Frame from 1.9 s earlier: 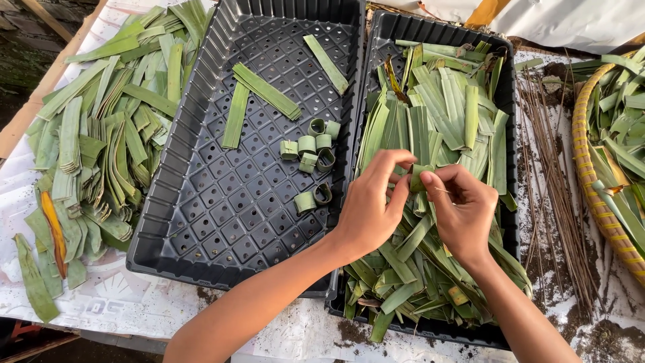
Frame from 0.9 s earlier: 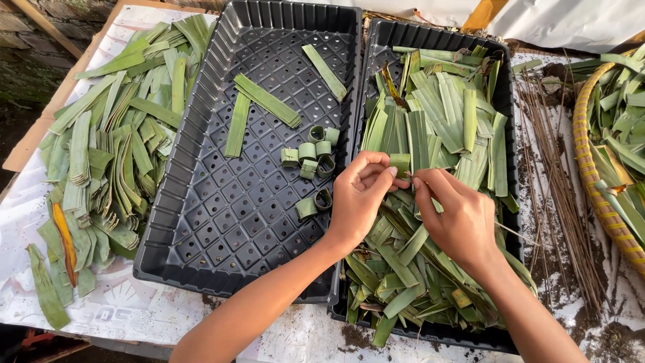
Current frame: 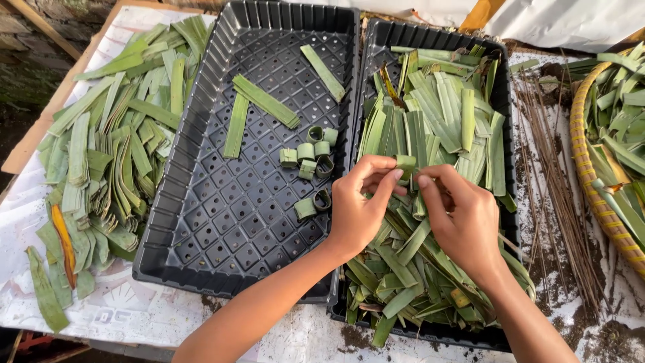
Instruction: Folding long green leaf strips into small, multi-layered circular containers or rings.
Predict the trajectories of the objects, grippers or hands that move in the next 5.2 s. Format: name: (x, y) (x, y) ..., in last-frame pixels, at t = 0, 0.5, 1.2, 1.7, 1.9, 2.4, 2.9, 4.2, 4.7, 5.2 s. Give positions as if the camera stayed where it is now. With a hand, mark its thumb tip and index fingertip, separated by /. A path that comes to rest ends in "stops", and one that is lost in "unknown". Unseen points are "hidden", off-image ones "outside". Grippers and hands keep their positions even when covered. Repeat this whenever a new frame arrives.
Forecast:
green leaf ring: (405, 165) (400, 163) (406, 168) (409, 172) (406, 167) (408, 184) (406, 193) (401, 183) (414, 193) (408, 183)
thin wooden stick: (469, 217) (470, 217) (473, 229) (488, 232) (484, 223) (487, 218) (481, 221) (418, 196) (430, 207) (424, 197)
left hand: (394, 171)/(399, 169) (393, 171)/(395, 167) (396, 178)/(401, 177) (401, 179)/(408, 179) (391, 170)/(401, 166) (399, 182)/(408, 182) (398, 186)/(410, 188) (401, 190)/(405, 190) (413, 209)/(422, 200) (406, 189)/(402, 200)
right hand: (428, 181)/(419, 183) (419, 180)/(418, 183) (417, 184)/(417, 198) (413, 188)/(422, 204) (419, 182)/(415, 186) (423, 189)/(418, 193) (424, 196)/(417, 205) (417, 192)/(435, 208) (426, 211)/(446, 210) (424, 196)/(440, 219)

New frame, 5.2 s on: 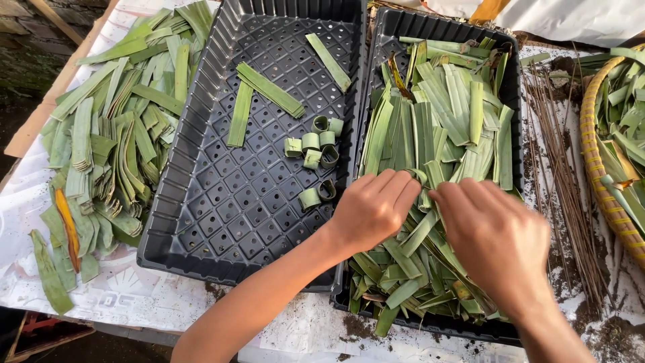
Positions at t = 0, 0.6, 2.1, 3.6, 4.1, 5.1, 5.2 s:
green leaf ring: (417, 175) (408, 162) hidden (330, 154) stops
thin wooden stick: (432, 191) (429, 186) (375, 161) hidden (466, 178) (481, 168) (460, 170)
narrow green leaf strip: hidden hidden hidden (413, 178) (423, 189) (417, 191) (401, 181)
left hand: (414, 182)/(410, 193) (407, 171)/(404, 172) (354, 166)/(361, 154) (414, 185)/(412, 181) (421, 197)/(428, 194) (415, 199)/(420, 198) (398, 190)/(404, 185)
right hand: (432, 189)/(448, 213) (437, 189)/(436, 188) (373, 184)/(378, 162) (434, 182)/(442, 161) (441, 173)/(446, 161) (449, 172)/(478, 135) (431, 177)/(445, 151)

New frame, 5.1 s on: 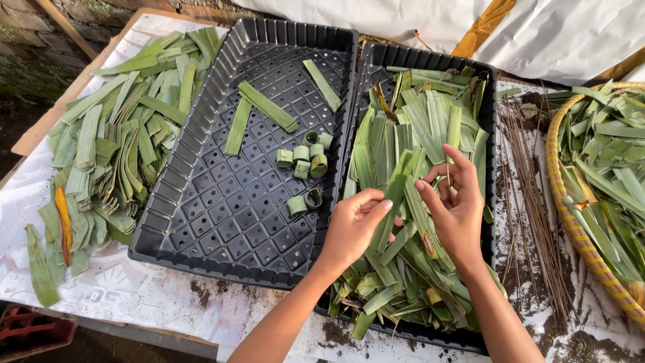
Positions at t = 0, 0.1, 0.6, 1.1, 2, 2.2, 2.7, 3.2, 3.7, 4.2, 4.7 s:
thin wooden stick: (448, 179) (431, 182) (372, 189) (425, 179) (437, 176) (416, 203) (417, 210) (395, 235) (423, 213) (430, 197) (431, 195)
narrow green leaf strip: (393, 199) (380, 189) hidden hidden hidden hidden hidden hidden hidden hidden hidden
glossy green leaf strip: hidden hidden hidden (405, 163) (396, 210) (389, 212) (392, 198) (383, 204) (382, 202) (397, 198) (402, 197)
left hand: (391, 206)/(395, 205) (376, 197)/(382, 193) (355, 196)/(348, 169) (357, 194)/(360, 177) (392, 221)/(392, 212) (395, 213)/(397, 219) (386, 203)/(392, 202) (369, 202)/(386, 190) (368, 202)/(385, 188) (376, 201)/(384, 199) (389, 208)/(395, 203)
right hand: (421, 182)/(446, 150) (407, 188)/(419, 165) (371, 207)/(388, 202) (423, 191)/(420, 191) (409, 184)/(412, 178) (407, 191)/(403, 190) (406, 193)/(393, 187) (387, 213)/(381, 203) (385, 212)/(400, 209) (401, 205)/(406, 213) (402, 205)/(410, 212)

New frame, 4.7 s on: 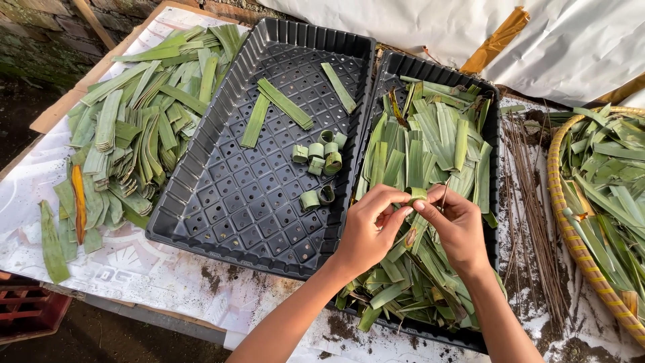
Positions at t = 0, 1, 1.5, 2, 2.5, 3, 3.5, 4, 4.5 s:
thin wooden stick: (444, 196) (407, 201) (405, 200) (408, 204) (410, 207) (468, 242) (466, 237) (460, 232) (414, 216)
glossy green leaf strip: (417, 196) (398, 186) (398, 187) (401, 191) (402, 197) (404, 208) (404, 209) (402, 201) (400, 202)
left hand: (405, 205)/(411, 200) (392, 196)/(395, 188) (392, 195)/(395, 190) (395, 199)/(401, 199) (388, 194)/(399, 195) (394, 203)/(404, 203) (393, 202)/(405, 201) (398, 210)/(402, 203) (397, 208)/(399, 206)
right hand: (415, 204)/(422, 211) (411, 210)/(406, 210) (412, 207)/(409, 210) (412, 210)/(413, 224) (413, 208)/(410, 217) (414, 215)/(414, 217) (416, 212)/(413, 218) (408, 210)/(406, 210) (416, 213)/(415, 220)

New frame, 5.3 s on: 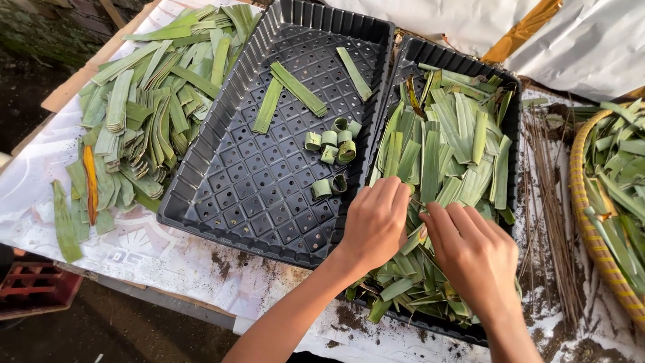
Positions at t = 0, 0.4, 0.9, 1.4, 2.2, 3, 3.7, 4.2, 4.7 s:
thin wooden stick: (420, 207) (430, 205) (449, 203) (442, 199) hidden hidden (461, 186) (423, 163) hidden
glossy green leaf strip: (413, 194) (413, 193) (420, 202) (418, 207) (361, 162) (329, 153) stops
dark green leaf strip: hidden hidden hidden hidden hidden hidden (427, 217) (411, 225) (411, 225)
left hand: (394, 200)/(403, 201) (415, 199)/(414, 204) (421, 209)/(422, 211) (417, 208)/(426, 209) (368, 161)/(368, 151) (422, 195)/(417, 199) (423, 196)/(422, 200) (395, 189)/(392, 193) (414, 179)/(408, 175)
right hand: (423, 211)/(430, 217) (434, 207)/(430, 209) (447, 202)/(445, 200) (427, 211)/(428, 202) (455, 218)/(452, 215) (418, 199)/(437, 194) (451, 198)/(448, 194) (422, 185)/(431, 176) (426, 193)/(418, 199)

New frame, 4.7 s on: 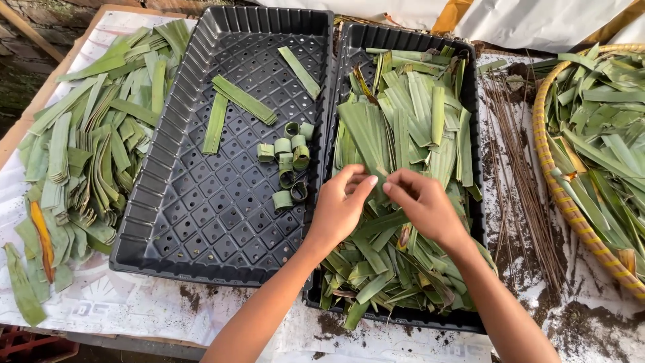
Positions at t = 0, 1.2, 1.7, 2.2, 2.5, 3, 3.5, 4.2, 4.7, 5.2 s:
thin wooden stick: hidden (445, 153) (398, 218) (395, 222) (397, 220) (401, 218) (405, 216) (440, 195) (421, 189) (389, 191)
gray-green leaf strip: hidden (398, 187) (383, 207) (379, 208) (391, 189) (382, 197) (384, 195) (390, 192) (390, 183) (376, 178)
left hand: (371, 177)/(368, 171) (390, 202)/(396, 204) (387, 193)/(393, 201) (386, 190)/(388, 199) (383, 194)/(390, 199) (381, 193)/(392, 192) (375, 191)/(388, 187) (376, 186)/(384, 183) (384, 191)/(386, 184) (372, 186)/(371, 180)
right hand: (388, 188)/(381, 195) (420, 159)/(426, 148) (415, 190)/(397, 181) (408, 199)/(392, 186) (408, 183)/(401, 172) (394, 203)/(388, 192) (380, 210)/(386, 187) (397, 182)/(396, 195) (396, 184)/(393, 186) (399, 195)/(389, 200)

